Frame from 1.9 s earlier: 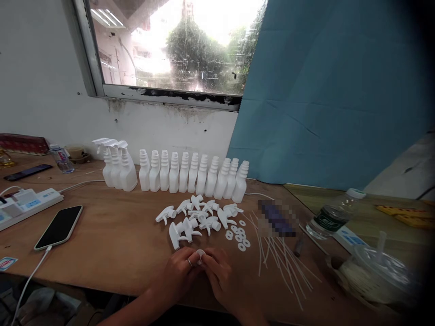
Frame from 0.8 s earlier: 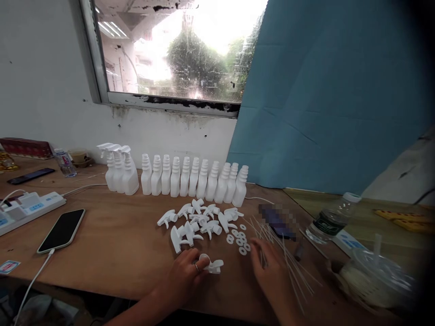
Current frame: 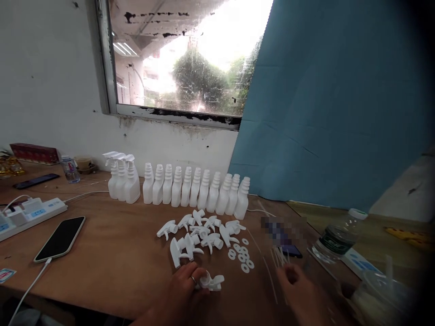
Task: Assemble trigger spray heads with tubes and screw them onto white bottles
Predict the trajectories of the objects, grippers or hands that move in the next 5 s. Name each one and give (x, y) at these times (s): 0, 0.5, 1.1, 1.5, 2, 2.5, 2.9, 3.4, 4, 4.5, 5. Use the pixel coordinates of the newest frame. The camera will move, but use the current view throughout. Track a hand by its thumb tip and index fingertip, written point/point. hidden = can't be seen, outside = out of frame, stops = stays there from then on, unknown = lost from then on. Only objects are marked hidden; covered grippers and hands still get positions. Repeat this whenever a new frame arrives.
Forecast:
white trigger spray head: (212, 283) (206, 280) (204, 280) (204, 280) (203, 279) (202, 278) (213, 277) (239, 261) (267, 263) (271, 265) (275, 266)
white plastic bottle: (148, 187) (148, 187) (148, 187) (148, 187) (148, 187) (148, 187) (148, 187) (148, 187) (149, 184) (140, 189) (159, 219)
thin translucent dip tube: (283, 258) (253, 233) (210, 240) (211, 241) (200, 253) (204, 254) (172, 244) (185, 232) (230, 237) (229, 227) (221, 229)
left hand: (202, 289)/(206, 278) (204, 290)/(203, 271) (206, 289)/(209, 274) (206, 289)/(209, 276) (206, 290)/(208, 277) (206, 285)/(205, 278) (200, 276)/(202, 266) (152, 214)/(156, 215) (150, 196)/(141, 185) (135, 199)/(131, 193) (147, 205)/(149, 209)
right hand: (279, 266)/(281, 274) (230, 258)/(228, 262) (207, 264)/(207, 274) (208, 266)/(210, 275) (208, 272)/(209, 284) (206, 275)/(203, 266) (212, 285)/(214, 281) (240, 268)/(242, 255) (263, 267)/(268, 267) (269, 271)/(271, 267) (275, 271)/(275, 262)

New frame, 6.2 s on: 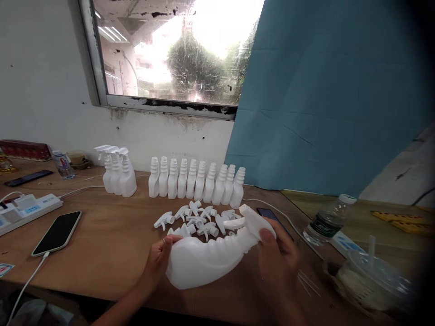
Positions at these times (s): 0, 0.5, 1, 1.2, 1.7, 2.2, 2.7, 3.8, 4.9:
white trigger spray head: (254, 223) (219, 213) (213, 218) (207, 221) (208, 224) (209, 224) (205, 225) (201, 225) (204, 229)
white plastic bottle: (204, 260) (209, 262) (206, 265) (202, 265) (201, 266) (201, 268) (198, 270) (196, 271) (197, 278)
right hand: (257, 226)/(252, 221) (224, 214)/(220, 216) (216, 220)/(214, 216) (208, 222)/(207, 214) (208, 233)/(202, 228) (200, 231)/(199, 217) (203, 231)/(202, 220) (193, 242)/(190, 221) (191, 245)/(187, 232)

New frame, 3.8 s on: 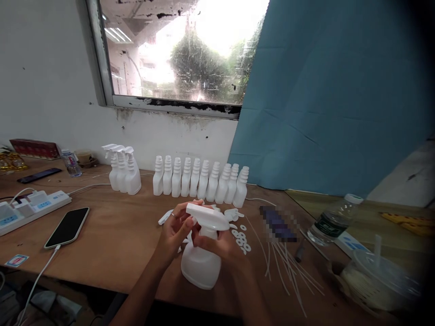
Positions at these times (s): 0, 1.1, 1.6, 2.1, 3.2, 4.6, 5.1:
white trigger spray head: (208, 218) (212, 221) (125, 146) (135, 152) stops
white plastic bottle: (202, 263) (203, 270) (138, 176) (140, 178) stops
white trigger spray head: (165, 217) (165, 217) (165, 217) (165, 217) (170, 212) (209, 255) (208, 253)
small white ring gasket: hidden hidden hidden hidden hidden (230, 245) (215, 253)
left hand: (193, 218)/(198, 205) (189, 271)/(196, 248) (142, 187)/(131, 180) (142, 185)/(133, 182) (171, 223)/(179, 221) (203, 272)/(206, 266) (203, 272)/(207, 259)
right hand: (198, 237)/(195, 217) (196, 240)/(192, 227) (223, 232)/(220, 229) (222, 246)/(213, 243) (239, 246)/(232, 240) (235, 245)/(229, 244) (223, 258)/(215, 252)

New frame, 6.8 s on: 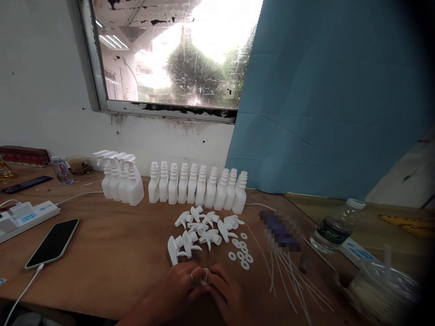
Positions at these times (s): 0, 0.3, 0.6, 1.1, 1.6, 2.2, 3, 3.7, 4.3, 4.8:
white trigger spray head: (205, 277) (210, 281) (209, 281) (209, 281) (207, 281) (206, 280) (202, 281) (204, 282) (198, 263) (219, 274)
thin translucent dip tube: (256, 243) (256, 243) (258, 243) (255, 235) (219, 238) (233, 226) (211, 225) (205, 227) (166, 228) (169, 243)
left hand: (206, 289)/(204, 281) (202, 289)/(207, 283) (203, 289)/(208, 283) (202, 290)/(207, 280) (205, 295)/(208, 271) (204, 294)/(209, 270) (206, 292)/(206, 281) (206, 290)/(207, 283) (200, 268)/(197, 249) (181, 248)/(185, 250)
right hand: (211, 285)/(202, 280) (238, 261)/(232, 254) (265, 258)/(266, 261) (258, 247)/(258, 244) (219, 239)/(213, 239) (224, 239)/(221, 256) (210, 250)/(212, 270) (208, 246)/(210, 264) (207, 275)/(207, 251) (225, 263)/(225, 264)

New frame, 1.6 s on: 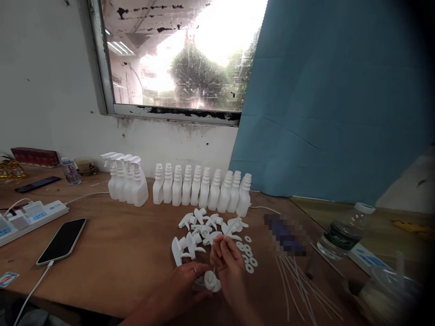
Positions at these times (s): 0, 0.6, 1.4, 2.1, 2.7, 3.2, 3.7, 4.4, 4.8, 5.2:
white trigger spray head: (211, 283) (210, 282) (206, 283) (208, 284) (203, 265) (223, 275) (233, 273) (271, 258) (267, 257) (312, 258)
white plastic bottle: (158, 187) (158, 187) (158, 187) (158, 187) (158, 187) (158, 187) (158, 187) (158, 187) (159, 186) (155, 207)
thin translucent dip tube: (223, 239) (237, 228) (215, 227) (210, 228) (170, 229) (174, 243) (182, 240) (220, 243) (209, 249) (247, 228)
left hand: (209, 297)/(212, 273) (208, 296)/(213, 272) (210, 294)/(209, 283) (210, 292)/(211, 284) (204, 269)/(201, 251) (185, 249)/(189, 251) (170, 233)/(170, 233) (166, 195)/(161, 188) (160, 193)/(155, 184) (144, 215)/(148, 202)
right hand: (223, 240)/(217, 241) (228, 240)/(225, 258) (214, 251)/(216, 272) (212, 248)/(214, 265) (211, 276)/(211, 252) (229, 265)/(229, 266) (245, 267)/(235, 248) (251, 259)/(250, 245) (250, 259)/(248, 247) (286, 253)/(279, 239)

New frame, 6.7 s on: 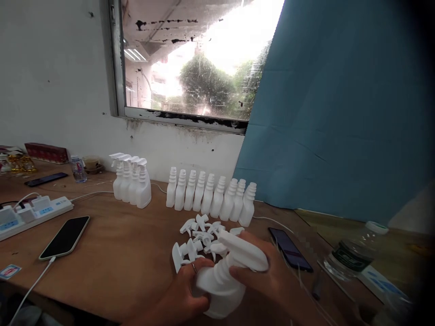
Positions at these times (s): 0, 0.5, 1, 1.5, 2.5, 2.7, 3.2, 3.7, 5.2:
white trigger spray head: (241, 251) (226, 240) (227, 242) (226, 243) (225, 245) (224, 243) (222, 246) (201, 219) (154, 164)
white plastic bottle: (221, 290) (217, 286) (220, 288) (217, 288) (217, 290) (217, 291) (213, 293) (198, 274) (155, 192)
left hand: (206, 302)/(216, 268) (216, 239)/(217, 214) (216, 235)/(221, 232) (215, 236)/(219, 232) (214, 235)/(219, 232) (211, 240)/(209, 216) (197, 295)/(200, 265) (180, 275)/(184, 251) (185, 251)/(187, 239)
right hand: (231, 265)/(231, 257) (217, 258)/(216, 240) (220, 257)/(223, 241) (220, 255)/(225, 246) (222, 258)/(217, 248) (216, 254)/(214, 239) (211, 267)/(201, 265) (238, 262)/(227, 230) (241, 277)/(234, 264)

